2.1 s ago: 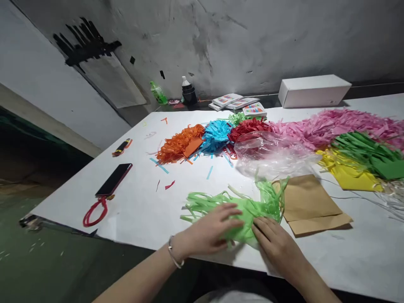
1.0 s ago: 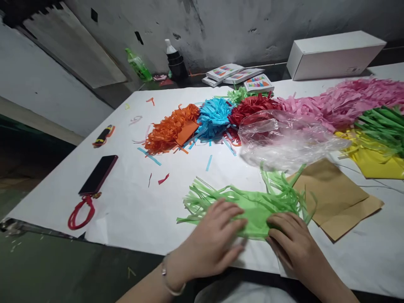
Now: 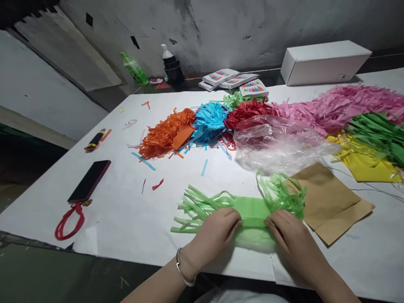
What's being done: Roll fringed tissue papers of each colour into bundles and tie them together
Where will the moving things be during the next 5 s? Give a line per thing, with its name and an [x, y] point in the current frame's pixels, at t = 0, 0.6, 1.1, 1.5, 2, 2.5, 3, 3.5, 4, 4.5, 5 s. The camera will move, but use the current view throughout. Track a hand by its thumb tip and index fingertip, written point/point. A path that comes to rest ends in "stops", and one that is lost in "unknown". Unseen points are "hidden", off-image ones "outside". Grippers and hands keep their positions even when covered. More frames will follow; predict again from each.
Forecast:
left hand: [240, 220]/[241, 225] [239, 198]/[235, 203] [241, 215]/[244, 220] [241, 217]/[244, 222] [236, 209]/[235, 214] [242, 214]/[241, 207] [239, 217]/[239, 222] [237, 211]/[237, 214] [243, 217]/[242, 223] [237, 214]/[239, 222] [254, 220]/[250, 224]
right hand: [268, 220]/[266, 227] [264, 219]/[253, 217] [265, 219]/[259, 213] [271, 225]/[260, 214] [268, 215]/[269, 225] [259, 218]/[255, 224] [273, 223]/[263, 225] [261, 220]/[253, 223] [262, 223]/[256, 230] [267, 219]/[264, 224] [264, 218]/[257, 225]

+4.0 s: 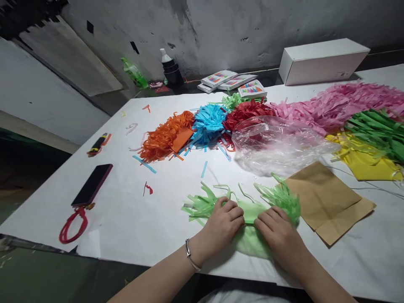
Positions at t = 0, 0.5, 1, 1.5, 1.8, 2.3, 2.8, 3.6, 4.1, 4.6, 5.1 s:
light green fringed tissue paper: [250, 215] [253, 215] [255, 210] [269, 208] [281, 206] [275, 197] [269, 191] [279, 198] [278, 197] [278, 198] [283, 199]
light green fringed tissue paper: [250, 242] [250, 242] [250, 242] [267, 237] [225, 197] stops
clear plastic bag: [280, 146] [280, 146] [280, 146] [280, 146] [280, 146] [280, 146] [284, 142] [284, 154] [283, 157] [286, 157] [289, 139]
left hand: [243, 218]/[242, 225] [238, 215]/[239, 223] [254, 221]/[250, 225] [261, 237]/[269, 223] [261, 212]/[268, 206] [282, 184]/[270, 186] [272, 155]/[278, 133] [267, 162]/[273, 165] [266, 163]/[271, 166] [269, 160]/[272, 162] [272, 182]/[269, 186]
right hand: [261, 224]/[256, 231] [267, 220]/[264, 225] [264, 219]/[258, 226] unknown

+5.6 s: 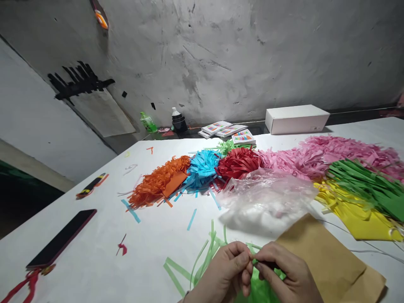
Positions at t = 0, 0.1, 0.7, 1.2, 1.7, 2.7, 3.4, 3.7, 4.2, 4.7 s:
light green fringed tissue paper: [259, 278] [258, 277] [258, 278] [257, 280] [256, 286] [256, 288] [257, 286] [257, 286] [256, 285] [253, 282]
left hand: [249, 253]/[249, 259] [248, 253]/[249, 254] [246, 249]/[248, 269] [247, 249]/[249, 267] [252, 252]/[248, 266] [250, 257]/[254, 270] [250, 258]/[254, 270] [251, 259]/[255, 268] [249, 262]/[251, 271] [239, 262]/[241, 267]
right hand: [259, 265]/[253, 268] [259, 262]/[254, 266] [260, 263]/[254, 264] [263, 264]/[253, 259] [262, 273]/[250, 266] [261, 266]/[253, 271] [258, 261]/[256, 270] [257, 264]/[257, 277] [256, 263]/[253, 264] [258, 263]/[254, 274]

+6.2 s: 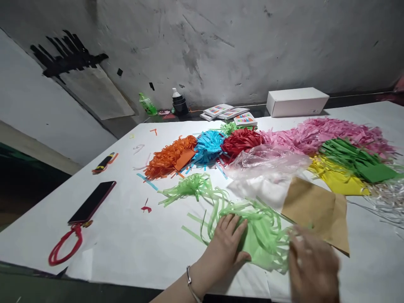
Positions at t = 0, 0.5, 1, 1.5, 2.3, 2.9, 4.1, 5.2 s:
light green fringed tissue paper: [256, 238] [249, 232] [249, 226] [249, 233] [244, 234] [245, 237] [245, 236] [244, 242]
left hand: [247, 256]/[249, 222] [234, 237]/[230, 211] [243, 269]/[246, 231] [240, 250]/[247, 240] [242, 258]/[247, 259] [243, 261]/[248, 263] [232, 228]/[232, 233] [228, 235]/[228, 245]
right hand: [286, 250]/[284, 232] [280, 246]/[285, 228] [257, 255]/[245, 243] [268, 235]/[261, 220] [255, 249]/[241, 244] [258, 244]/[241, 236] [259, 223]/[258, 228] [262, 236]/[263, 245]

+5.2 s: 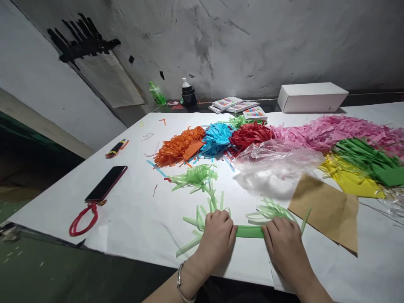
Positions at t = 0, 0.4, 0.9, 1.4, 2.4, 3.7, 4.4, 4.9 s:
light green fringed tissue paper: [249, 231] [247, 231] [251, 238] [244, 236] [251, 234] [266, 246] [291, 210] [286, 202]
clear plastic bag: [278, 164] [278, 164] [278, 164] [278, 164] [278, 164] [278, 164] [278, 164] [281, 178]
left hand: [234, 224]/[233, 233] [242, 232]/[240, 226] [237, 236]/[235, 242] [235, 231]/[237, 235] [235, 231]/[237, 237] [276, 230]/[265, 234] [273, 161]/[275, 152] [263, 179]/[269, 182]
right hand: [267, 228]/[267, 237] [258, 235]/[254, 243] [270, 236]/[263, 241] [256, 239]/[252, 247] [266, 230]/[266, 239] [273, 235]/[267, 227] [296, 189]/[286, 195] [281, 182]/[281, 189]

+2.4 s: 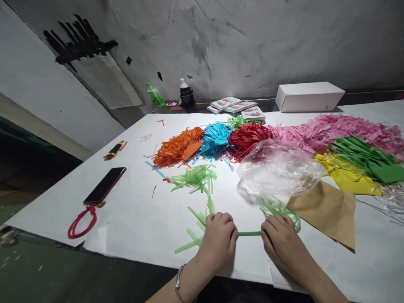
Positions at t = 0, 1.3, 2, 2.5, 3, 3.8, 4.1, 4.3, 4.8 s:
light green fringed tissue paper: [250, 233] [265, 243] [289, 209] [284, 201] [290, 203] [287, 204] [288, 202] [287, 197] [290, 196]
clear plastic bag: [278, 171] [278, 171] [278, 171] [281, 175] [285, 172] [287, 169] [294, 160] stops
left hand: [234, 231]/[237, 236] [274, 228]/[264, 232] [271, 160]/[273, 152] [262, 178]/[268, 181] [269, 163]/[279, 159] [264, 170]/[269, 172] [270, 169]/[273, 170] [277, 170]/[278, 171] [279, 169]/[277, 172]
right hand: [266, 229]/[265, 237] [272, 233]/[265, 225] [294, 187]/[284, 193] [280, 181]/[279, 188] [284, 181]/[283, 188] [282, 180]/[281, 186] [283, 177]/[282, 184] [281, 172]/[279, 180] [282, 173]/[280, 182]

